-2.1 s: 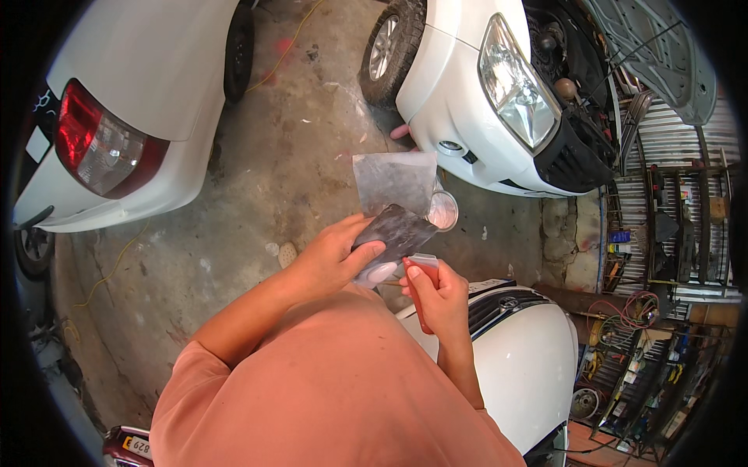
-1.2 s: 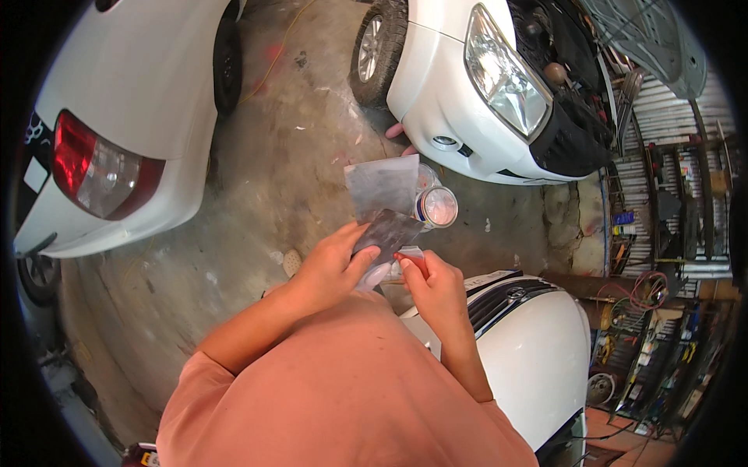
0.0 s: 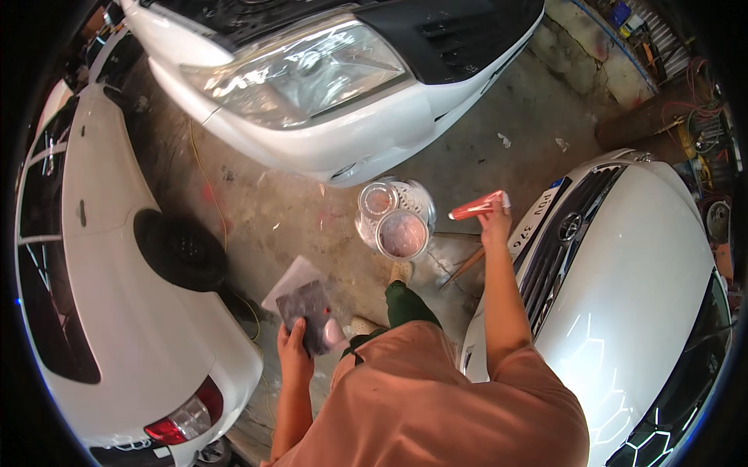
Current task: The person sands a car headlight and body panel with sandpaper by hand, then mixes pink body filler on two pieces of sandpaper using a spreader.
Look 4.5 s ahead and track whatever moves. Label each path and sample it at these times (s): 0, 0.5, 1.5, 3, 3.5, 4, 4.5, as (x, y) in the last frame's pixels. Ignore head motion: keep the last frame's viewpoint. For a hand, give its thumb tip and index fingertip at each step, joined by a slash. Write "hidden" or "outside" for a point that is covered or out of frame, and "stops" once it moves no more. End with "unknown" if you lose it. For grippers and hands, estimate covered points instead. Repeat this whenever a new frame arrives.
dark grey mixing sheet with pink filler: (310, 318) (319, 317) (294, 382) (225, 430) (222, 430) (238, 432) (229, 441)
light grey flat spreader sheet: (292, 284) (301, 289) (265, 331) (234, 414) (243, 435) (255, 417) (251, 437)
red hardener tube: (479, 207) (426, 210) hidden hidden hidden hidden hidden
left hand: (300, 319)/(301, 310) (310, 316)/(308, 312) (276, 384)/(283, 371) (219, 434)/(215, 422) (224, 439)/(215, 422) (230, 436)/(227, 422) (225, 446)/(218, 431)
right hand: (498, 197)/(495, 193) (439, 214)/(437, 217) (276, 326)/(267, 319) (261, 420)/(243, 429) (267, 444)/(252, 446) (279, 417)/(252, 428) (276, 447)/(260, 448)

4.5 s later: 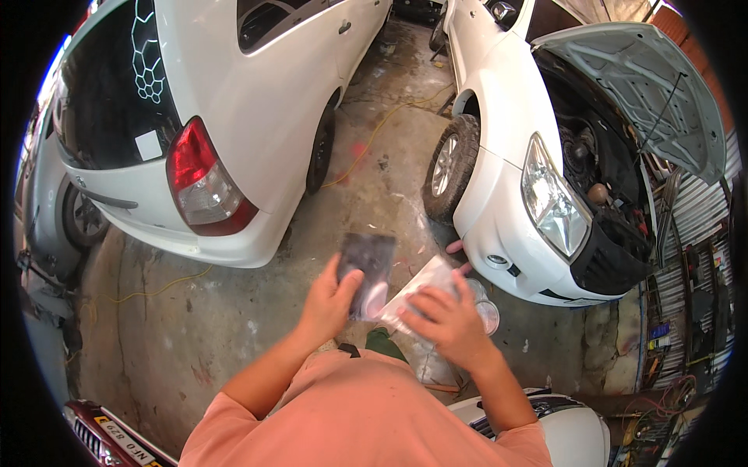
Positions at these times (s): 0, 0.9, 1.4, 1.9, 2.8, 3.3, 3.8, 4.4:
dark grey mixing sheet with pink filler: (366, 276) (358, 276) (372, 265) (358, 278) (365, 263) (361, 283) (380, 288) (363, 275)
light grey flat spreader sheet: (423, 297) (412, 287) (403, 290) (414, 292) (394, 316) (435, 279) (428, 285) (407, 295)
left hand: (358, 273)/(359, 257) (348, 271)/(349, 259) (363, 271)/(364, 251) (347, 270)/(350, 258) (355, 264)/(352, 242) (351, 274)/(353, 262) (372, 284)/(374, 265) (354, 268)/(357, 256)
right hand: (423, 325)/(403, 313) (416, 317)/(393, 305) (405, 322)/(387, 309) (414, 309)/(396, 294) (393, 346)/(375, 336) (440, 299)/(420, 283) (427, 313)/(410, 299) (404, 319)/(391, 303)

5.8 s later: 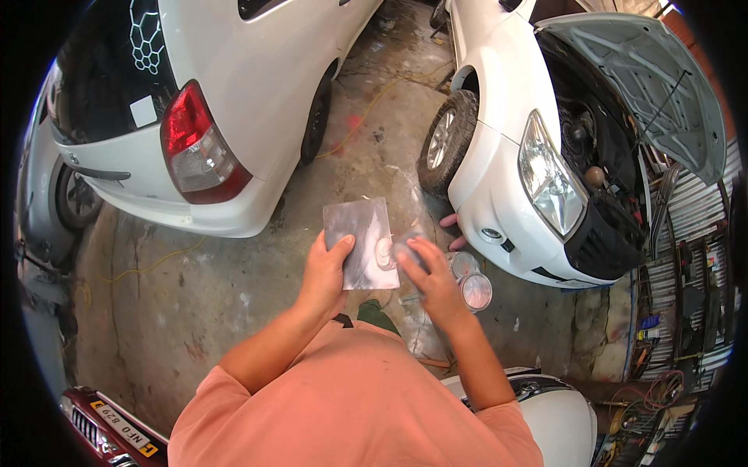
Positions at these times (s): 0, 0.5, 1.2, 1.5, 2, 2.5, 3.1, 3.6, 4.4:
dark grey mixing sheet with pink filler: (361, 244) (363, 233) (356, 221) (352, 237) (365, 240) (341, 198) (344, 234) (365, 219) (352, 231)
light grey flat spreader sheet: (415, 258) (414, 258) (389, 273) (427, 238) (412, 233) (389, 272) (418, 244) (394, 253) (411, 239)
left hand: (351, 235)/(353, 224) (356, 228)/(361, 210) (344, 215)/(348, 202) (340, 229)/(342, 216) (353, 238)/(357, 217) (332, 205)/(334, 188) (336, 223)/(339, 208) (353, 230)/(355, 209) (341, 223)/(344, 209)
right hand: (413, 283)/(395, 264) (421, 287)/(401, 273) (384, 306)/(372, 286) (427, 263)/(408, 244) (413, 263)/(395, 247) (392, 295)/(372, 283) (417, 273)/(394, 259) (390, 292)/(372, 276) (417, 272)/(393, 256)

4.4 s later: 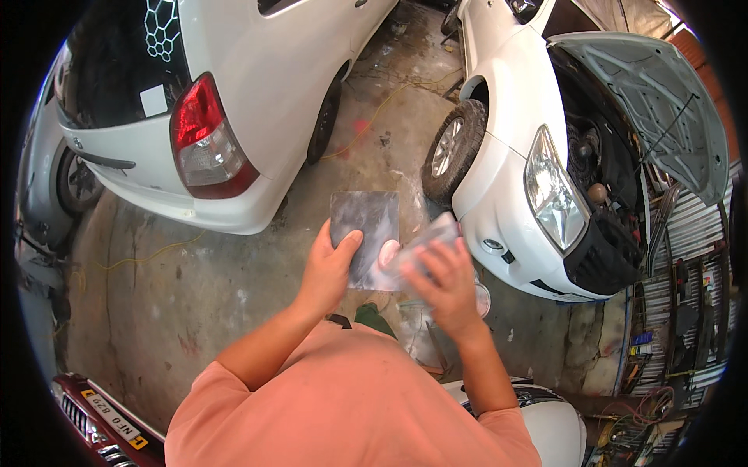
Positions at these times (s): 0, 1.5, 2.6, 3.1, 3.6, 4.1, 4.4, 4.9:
dark grey mixing sheet with pink filler: (366, 241) (358, 235) (367, 246) (369, 229) (399, 147) (417, 110) (414, 78) (404, 37)
light grey flat spreader sheet: (423, 251) (425, 256) (425, 260) (423, 251) (412, 212) (445, 120) (440, 128) (436, 58)
left hand: (355, 232)/(358, 217) (350, 230)/(351, 213) (356, 236)/(358, 223) (362, 227)/(365, 203) (393, 147)/(389, 138) (415, 102)/(411, 105) (408, 72)/(406, 74) (403, 32)/(399, 35)
right hand: (426, 284)/(405, 267) (427, 285)/(406, 271) (417, 282)/(404, 262) (426, 276)/(405, 262) (412, 238)/(404, 220) (445, 143)/(439, 122) (445, 143)/(435, 125) (442, 55)/(441, 57)

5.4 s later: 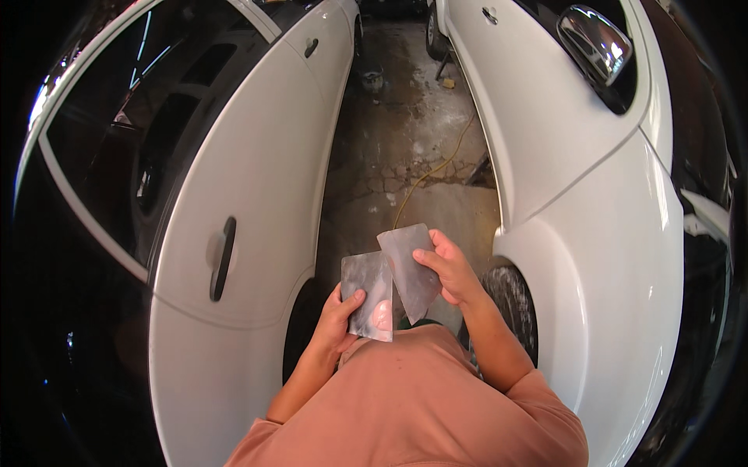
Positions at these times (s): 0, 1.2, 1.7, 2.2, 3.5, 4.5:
dark grey mixing sheet with pink filler: (368, 297) (382, 68) (395, 34) (399, 19) outside outside
light grey flat spreader sheet: (410, 269) (418, 73) (417, 20) (415, 14) outside outside
left hand: (362, 289)/(366, 276) (378, 62)/(380, 68) (389, 30)/(392, 34) (393, 16)/(397, 19) outside outside
right hand: (416, 253)/(412, 241) (421, 67)/(424, 67) (421, 31)/(412, 17) (415, 20)/(409, 13) outside outside

